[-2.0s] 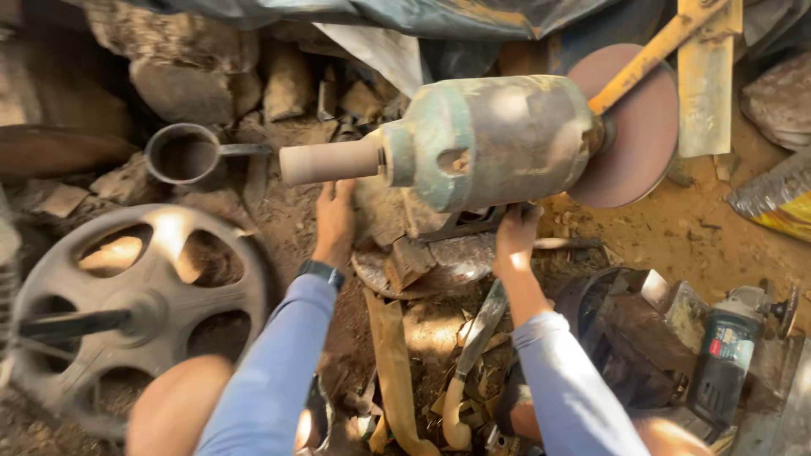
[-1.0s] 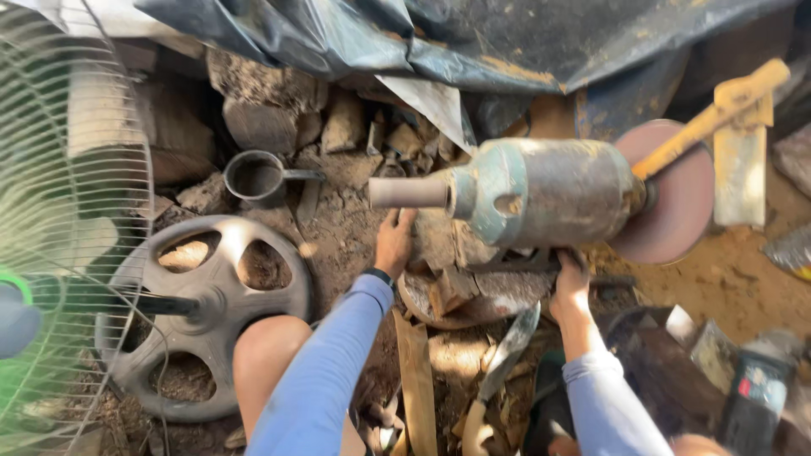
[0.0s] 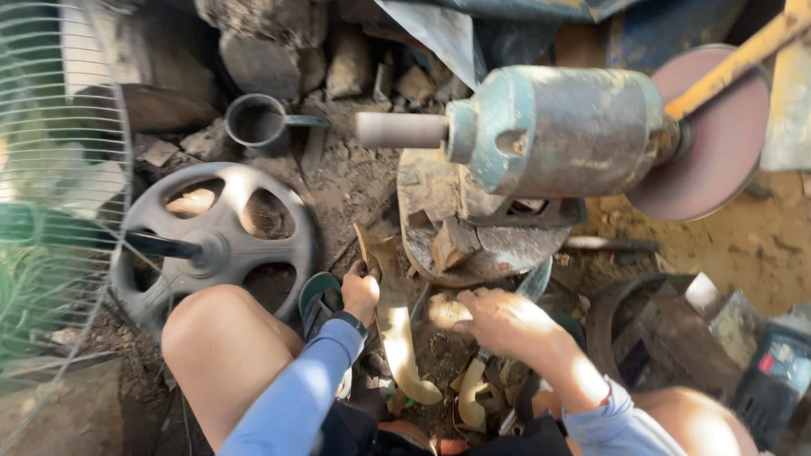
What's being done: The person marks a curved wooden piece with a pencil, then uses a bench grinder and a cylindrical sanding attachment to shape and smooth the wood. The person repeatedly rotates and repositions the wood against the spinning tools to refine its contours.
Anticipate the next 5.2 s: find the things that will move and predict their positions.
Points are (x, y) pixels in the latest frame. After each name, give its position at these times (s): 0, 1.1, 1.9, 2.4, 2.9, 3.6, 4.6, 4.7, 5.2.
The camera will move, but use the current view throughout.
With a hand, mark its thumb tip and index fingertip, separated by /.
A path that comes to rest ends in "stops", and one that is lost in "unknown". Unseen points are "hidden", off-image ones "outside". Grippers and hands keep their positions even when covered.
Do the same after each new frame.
long curved carved wooden piece: (394, 323) (424, 291) stops
left hand: (376, 270)/(370, 263) (409, 187)/(425, 182) (415, 172)/(431, 165) stops
right hand: (457, 326)/(467, 300) (400, 241)/(416, 214) (409, 232)/(424, 199) stops

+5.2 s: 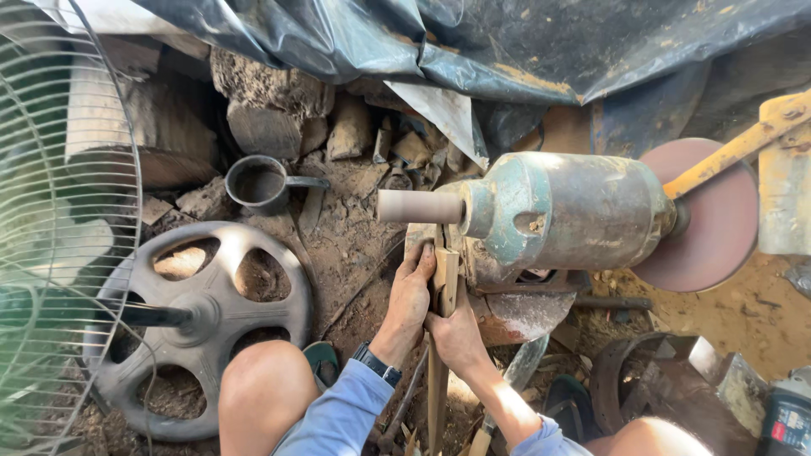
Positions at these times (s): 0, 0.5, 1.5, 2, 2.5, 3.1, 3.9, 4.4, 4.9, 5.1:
long curved carved wooden piece: (438, 358) (439, 356) (439, 357) (436, 372) (433, 384) (438, 359) stops
left hand: (427, 248)/(439, 240) (432, 242)/(445, 234) (430, 249)/(441, 237) (429, 262)/(441, 252) (431, 279)/(443, 264) (431, 249)/(444, 238) (430, 242)/(443, 233) (431, 243)/(443, 234) (429, 248)/(441, 238) (430, 252)/(440, 239)
right hand: (423, 305)/(437, 272) (428, 303)/(431, 277) (425, 309)/(435, 280) (424, 323)/(438, 287) (422, 341)/(436, 298) (426, 312)/(437, 277) (427, 304)/(438, 274) (429, 304)/(435, 275) (428, 307)/(438, 276) (426, 311)/(436, 277)

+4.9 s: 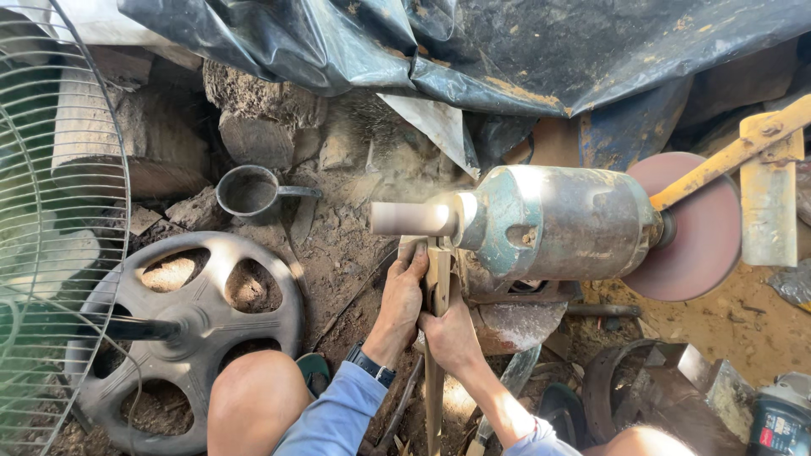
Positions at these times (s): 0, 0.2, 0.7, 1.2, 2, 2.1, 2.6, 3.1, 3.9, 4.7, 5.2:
long curved carved wooden piece: (433, 357) (432, 360) (435, 374) (481, 414) (433, 360) (430, 354) (432, 348) (436, 347) (439, 346) (438, 345) (438, 358)
left hand: (422, 248)/(433, 238) (422, 252)/(433, 239) (435, 276)/(442, 258) (455, 312)/(454, 314) (422, 256)/(430, 248) (423, 247)/(433, 238) (428, 239)/(435, 225) (427, 236)/(434, 225) (428, 236)/(433, 224) (427, 237)/(435, 224) (426, 249)/(435, 239)
right hand: (420, 307)/(430, 277) (419, 312)/(429, 278) (423, 340)/(432, 305) (508, 366)/(439, 338) (419, 315)/(417, 305) (420, 307)/(417, 299) (421, 296)/(418, 288) (423, 295)/(420, 290) (424, 297)/(420, 291) (425, 299)/(423, 296) (423, 305)/(433, 285)

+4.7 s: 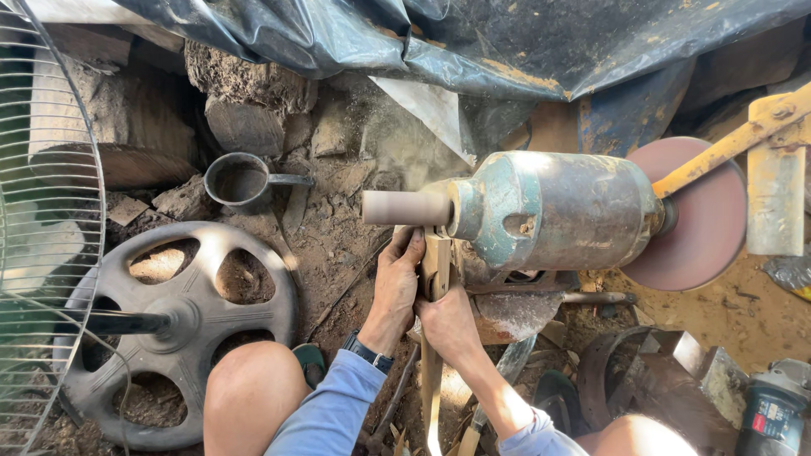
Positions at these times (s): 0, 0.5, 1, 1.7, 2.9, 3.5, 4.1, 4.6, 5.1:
long curved carved wooden piece: (431, 345) (431, 358) (437, 372) (453, 390) (399, 343) (398, 340) (400, 368) (453, 370) (470, 351)
left hand: (419, 232)/(427, 219) (418, 245)/(428, 233) (423, 286)/(427, 272) (415, 295)/(423, 297) (409, 220)/(417, 209) (408, 217)/(416, 207) (411, 254)/(421, 247) (396, 266)/(423, 251) (430, 266)/(423, 226)
right hand: (417, 297)/(416, 294) (415, 303)/(426, 282) (427, 346)/(428, 318) (443, 344)/(442, 310) (406, 278)/(423, 260) (405, 275)/(422, 259) (409, 313)/(423, 290) (428, 369)/(459, 290) (439, 338)/(457, 265)

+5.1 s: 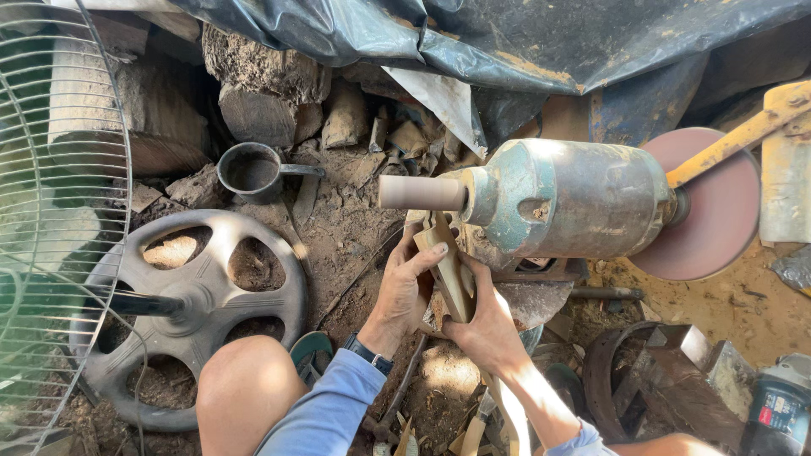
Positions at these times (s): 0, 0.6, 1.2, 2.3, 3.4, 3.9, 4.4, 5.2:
long curved carved wooden piece: (479, 336) (476, 327) (480, 347) (402, 330) (409, 192) (416, 174) (372, 220) (404, 214)
dark plastic tarp: (484, 35) (484, 35) (484, 35) (484, 35) (484, 35) (484, 35) (484, 35) outside
left hand: (442, 250)/(434, 213) (439, 236)/(431, 204) (437, 271)/(432, 225) (330, 231)/(333, 222) (397, 202)/(406, 200) (412, 198)/(414, 195) (346, 217)/(334, 210) (318, 107)/(323, 88)
right hand: (448, 323)/(467, 252) (448, 310)/(463, 243) (449, 337)/(468, 263) (490, 381)/(443, 389) (429, 265)/(412, 268) (432, 272)/(419, 269) (396, 321)/(398, 294) (425, 322)/(429, 298)

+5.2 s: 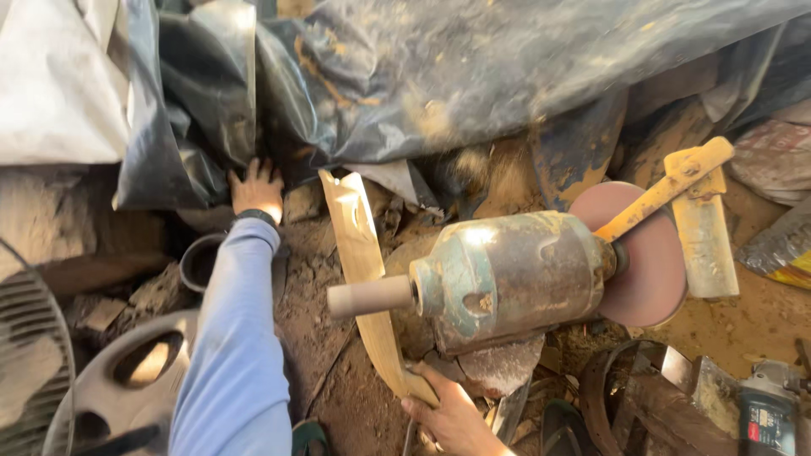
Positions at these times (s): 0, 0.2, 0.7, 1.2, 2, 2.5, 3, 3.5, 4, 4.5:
long curved carved wooden piece: (367, 285) (370, 281) (347, 259) (383, 228) (393, 182) (390, 183) (393, 181) (401, 188) stops
dark plastic tarp: (444, 73) (449, 73) (392, 147) stops
left hand: (278, 182)/(281, 162) (305, 186)/(306, 172) (335, 285)/(347, 279) (369, 248)/(384, 247) (379, 232)/(399, 224) (380, 227)/(400, 219) (382, 231)/(400, 223) (389, 239)/(404, 243) (388, 225)/(407, 217) (386, 224)/(405, 215)
right hand: (398, 396)/(403, 365) (398, 391)/(404, 363) (373, 380)/(382, 351) (396, 336)/(376, 333) (404, 300)/(397, 290) (407, 297)/(399, 287) (410, 297)/(401, 288) (406, 314)/(399, 295) (407, 298)/(400, 287) (407, 295)/(400, 287)

